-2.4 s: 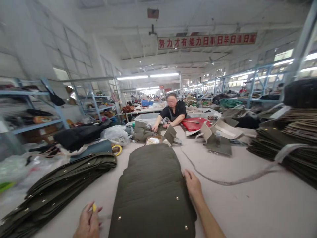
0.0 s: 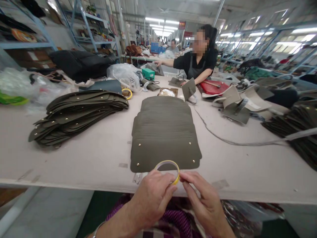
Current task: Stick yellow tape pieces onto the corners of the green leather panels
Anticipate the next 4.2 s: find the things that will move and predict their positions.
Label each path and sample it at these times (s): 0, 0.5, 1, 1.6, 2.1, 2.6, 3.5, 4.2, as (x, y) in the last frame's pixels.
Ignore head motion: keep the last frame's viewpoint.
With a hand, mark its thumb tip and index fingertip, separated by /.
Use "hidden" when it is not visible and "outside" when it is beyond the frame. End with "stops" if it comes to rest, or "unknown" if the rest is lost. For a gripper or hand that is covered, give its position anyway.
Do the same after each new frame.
yellow tape roll: (167, 173) (170, 173) (173, 169) (177, 161) (173, 157) (172, 157) (172, 156) (171, 166)
left hand: (175, 187)/(177, 189) (179, 188)/(179, 193) (181, 183)/(187, 178) (193, 170)/(191, 177) (182, 168)/(181, 169) (182, 168)/(180, 169) (180, 166)/(181, 168) (182, 176)/(184, 160)
right hand: (187, 186)/(178, 176) (187, 187)/(179, 182) (190, 183)/(185, 185) (193, 168)/(193, 173) (195, 160)/(196, 165) (192, 159)/(192, 163) (193, 159)/(191, 162) (189, 177)/(181, 174)

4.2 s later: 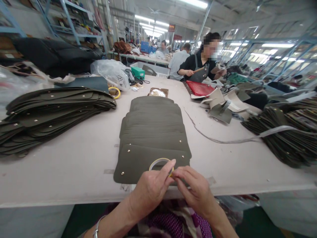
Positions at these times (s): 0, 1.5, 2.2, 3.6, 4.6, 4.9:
yellow tape roll: (162, 169) (166, 162) (164, 163) (151, 159) (159, 172) (160, 172)
green leather panel: (150, 165) (150, 166) (143, 169) (148, 168) (148, 179) (148, 179)
left hand: (173, 179)/(175, 162) (177, 175)/(176, 177) (174, 175)/(176, 176) (158, 171)/(161, 171) (167, 182)/(171, 165) (167, 182)/(172, 174)
right hand: (179, 179)/(172, 176) (182, 155)/(182, 151) (183, 155)/(180, 156) (182, 180)/(180, 184) (177, 181)/(170, 176) (175, 182)/(170, 184)

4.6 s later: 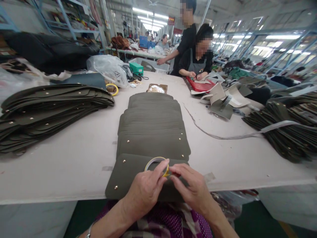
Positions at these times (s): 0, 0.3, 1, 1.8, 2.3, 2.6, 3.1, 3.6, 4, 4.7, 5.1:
yellow tape roll: (157, 168) (158, 168) (168, 157) (165, 156) (164, 154) (164, 155) (164, 160) (163, 154) stops
green leather panel: (144, 177) (144, 177) (144, 177) (144, 177) (144, 177) (146, 185) (141, 204) stops
left hand: (164, 179)/(168, 161) (165, 178)/(170, 170) (178, 168)/(177, 171) (175, 168)/(175, 168) (174, 165)/(173, 165) (171, 164)/(176, 163) (171, 170)/(175, 159) (174, 162)/(177, 165) (175, 163)/(174, 166) stops
right hand: (174, 177)/(168, 172) (173, 178)/(168, 180) (186, 157)/(184, 159) (188, 154)/(187, 153) (183, 155)/(180, 157) (184, 165)/(183, 170) (177, 169)/(172, 170) (179, 162)/(176, 164) (186, 151)/(184, 153) (185, 150)/(186, 147) (183, 150)/(182, 152)

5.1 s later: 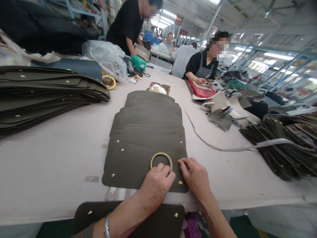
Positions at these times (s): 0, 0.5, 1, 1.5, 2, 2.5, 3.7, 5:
yellow tape roll: (161, 164) (160, 169) (162, 175) (167, 172) (162, 163) (162, 162) (163, 172) (163, 161)
green leather panel: (145, 169) (142, 179) (143, 186) stops
left hand: (171, 178)/(170, 179) (168, 181)/(175, 177) (170, 186)/(176, 170) (179, 185)/(178, 192) (172, 178)/(171, 179) (172, 177)/(172, 177) (173, 182)/(178, 166) (173, 174)/(172, 176)
right hand: (182, 162)/(180, 163) (181, 172)/(181, 177) (177, 186)/(171, 186) (184, 177)/(182, 181) (185, 164)/(183, 168) (189, 166)/(187, 169) (180, 183)/(174, 180) (181, 156)/(179, 159)

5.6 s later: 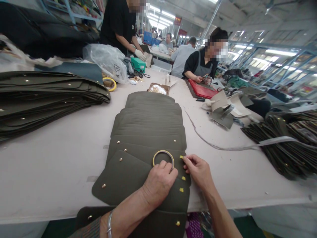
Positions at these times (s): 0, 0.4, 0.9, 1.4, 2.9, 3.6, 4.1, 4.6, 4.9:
yellow tape roll: (163, 161) (162, 162) (161, 164) (158, 167) (154, 158) (154, 157) (160, 158) (160, 160) (164, 156)
green leather panel: (148, 159) (148, 159) (133, 172) stops
left hand: (174, 174)/(173, 176) (172, 173)/(172, 176) (170, 174)/(177, 165) (168, 177)/(172, 175) (163, 168)/(164, 171) (164, 168)/(164, 170) (168, 168)/(175, 153) (170, 169)/(170, 171) (175, 165)/(174, 170)
right hand: (184, 157)/(183, 161) (182, 155)/(180, 159) (181, 170)/(178, 166) (176, 177)/(171, 180) (177, 169)/(174, 171) (175, 169)/(174, 172) (180, 167)/(175, 161) (178, 170)/(173, 172) (177, 160)/(177, 165)

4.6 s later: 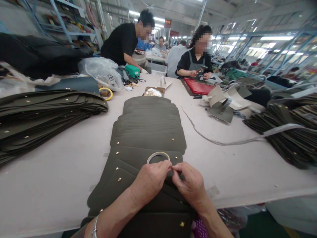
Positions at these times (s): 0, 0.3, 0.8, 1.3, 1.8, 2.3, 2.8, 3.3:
yellow tape roll: (158, 162) (162, 158) (160, 156) (160, 157) (158, 154) (164, 158) (163, 157) (158, 152)
left hand: (169, 170)/(170, 172) (174, 166)/(174, 171) (170, 168)/(170, 169) (170, 169)/(169, 170) (169, 164)/(169, 166) (174, 166)/(178, 153) (173, 162)/(172, 166) (169, 161)/(168, 164)
right hand: (177, 170)/(172, 173) (177, 161)/(177, 166) (177, 157)/(176, 161) (180, 158)/(179, 158) (177, 163)/(177, 167) (180, 166)/(174, 162) (179, 162)/(177, 165) (180, 157)/(181, 160)

